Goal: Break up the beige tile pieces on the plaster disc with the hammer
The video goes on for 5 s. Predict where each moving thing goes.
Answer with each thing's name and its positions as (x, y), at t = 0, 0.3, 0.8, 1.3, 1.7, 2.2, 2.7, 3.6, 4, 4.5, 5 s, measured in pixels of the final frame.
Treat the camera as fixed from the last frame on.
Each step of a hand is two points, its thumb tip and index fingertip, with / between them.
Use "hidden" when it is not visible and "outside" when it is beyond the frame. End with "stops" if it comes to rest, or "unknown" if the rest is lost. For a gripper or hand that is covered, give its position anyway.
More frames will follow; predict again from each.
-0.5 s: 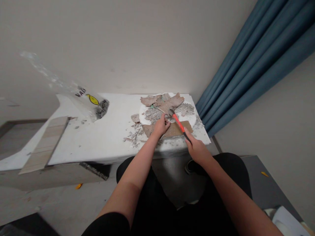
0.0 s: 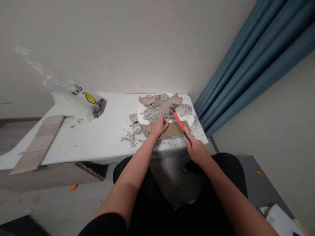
claw hammer with red and black handle: (182, 126) (181, 129) (180, 131) (177, 133) (186, 134) (185, 132) (181, 136) (187, 134) (188, 133) (188, 133) (181, 127)
left hand: (167, 124)/(166, 115) (167, 124)/(166, 115) (165, 124)/(164, 113) (156, 119)/(155, 109) (128, 126)/(127, 123) (130, 137)/(131, 136) (135, 136)/(136, 133) (165, 121)/(165, 121) (168, 122)/(167, 122) (168, 122)/(167, 122) (169, 124)/(166, 116)
right hand: (186, 141)/(184, 128) (185, 142)/(183, 128) (184, 144)/(182, 131) (183, 145)/(181, 133) (189, 146)/(188, 135) (189, 146)/(188, 135) (184, 148)/(183, 137) (190, 147)/(189, 136) (191, 145)/(190, 136) (191, 146)/(190, 135) (187, 139)/(184, 127)

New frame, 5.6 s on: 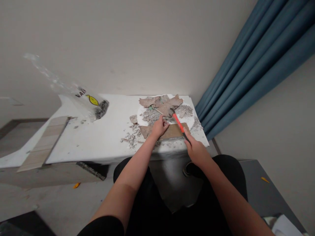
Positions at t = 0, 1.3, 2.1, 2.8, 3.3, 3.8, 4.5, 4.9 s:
claw hammer with red and black handle: (181, 127) (176, 133) (183, 138) stops
left hand: (168, 124)/(166, 116) (156, 119)/(156, 112) (134, 135)/(134, 135) (130, 131)/(128, 130) (163, 123)/(163, 123) (168, 123)/(167, 124) stops
right hand: (185, 142)/(183, 128) (182, 146)/(180, 133) (187, 152)/(186, 139) (187, 152)/(187, 139) (189, 152)/(187, 140) stops

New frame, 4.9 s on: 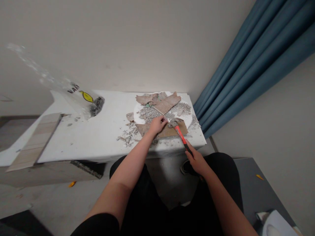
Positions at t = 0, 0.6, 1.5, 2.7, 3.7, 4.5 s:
claw hammer with red and black handle: (183, 138) (183, 127) (180, 126) (179, 129) (181, 136) (185, 144)
left hand: (167, 121)/(166, 123) (167, 122)/(166, 123) (168, 122)/(166, 124) (156, 119)/(157, 112) (133, 136)/(130, 134) (133, 120)/(132, 119)
right hand: (186, 152)/(185, 140) (187, 140)/(185, 127) (184, 141)/(182, 127) (182, 144)/(181, 131) (182, 149)/(183, 137) (185, 149)/(183, 146)

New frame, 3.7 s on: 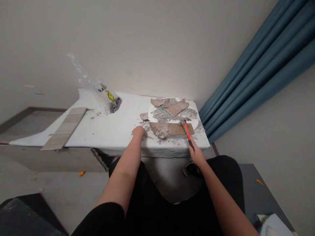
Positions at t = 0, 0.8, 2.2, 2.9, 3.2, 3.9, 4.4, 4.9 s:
claw hammer with red and black handle: (188, 135) (192, 143) (190, 141) (191, 141) (191, 140) (191, 141) (192, 139) (192, 126)
left hand: (144, 133)/(142, 131) (148, 118)/(147, 118) (177, 121)/(177, 121) (178, 121)/(177, 122) (177, 121)/(177, 122) (177, 121)/(176, 122) (177, 123)/(177, 118) (177, 123)/(176, 115)
right hand: (189, 146)/(190, 137) (191, 146)/(189, 144) (190, 150)/(188, 157) (191, 148)/(189, 158) (191, 148)/(189, 157) (191, 148)/(189, 157) (192, 145)/(191, 155) (196, 138)/(199, 148)

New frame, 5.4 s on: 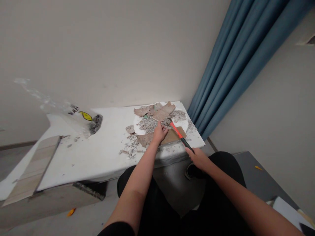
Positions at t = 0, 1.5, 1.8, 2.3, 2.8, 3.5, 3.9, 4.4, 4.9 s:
claw hammer with red and black handle: (179, 135) (180, 136) (180, 137) (180, 139) (184, 133) (176, 124) (180, 123) (191, 127) (191, 127)
left hand: (167, 130)/(164, 122) (162, 128)/(159, 119) (160, 125)/(161, 121) (155, 124)/(155, 120) (158, 128)/(158, 124) (174, 154)/(175, 148) (183, 167)/(182, 162) (167, 202)/(165, 195) (162, 207)/(160, 201)
right hand: (186, 148)/(189, 157) (185, 149)/(189, 158) (185, 150)/(189, 159) (185, 152)/(187, 161) (189, 145)/(191, 155) (180, 131)/(184, 129) (181, 127)/(183, 126) (165, 130)/(164, 120) (161, 134)/(163, 118)

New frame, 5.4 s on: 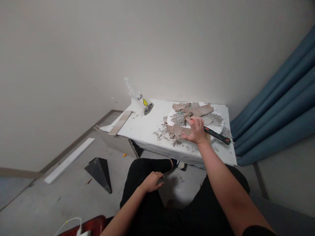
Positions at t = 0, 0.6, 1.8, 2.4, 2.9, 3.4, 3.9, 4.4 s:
left hand: (163, 184)/(163, 181) (163, 184)/(164, 183) (184, 131)/(194, 132) (171, 125)/(187, 130) (172, 122)/(194, 132) (175, 130)/(187, 131) (144, 164)/(141, 161) (147, 161)/(141, 158)
right hand: (181, 133)/(185, 120) (178, 129)/(171, 134) (162, 179)/(157, 152) (162, 171)/(156, 154) (163, 169)/(160, 148) unknown

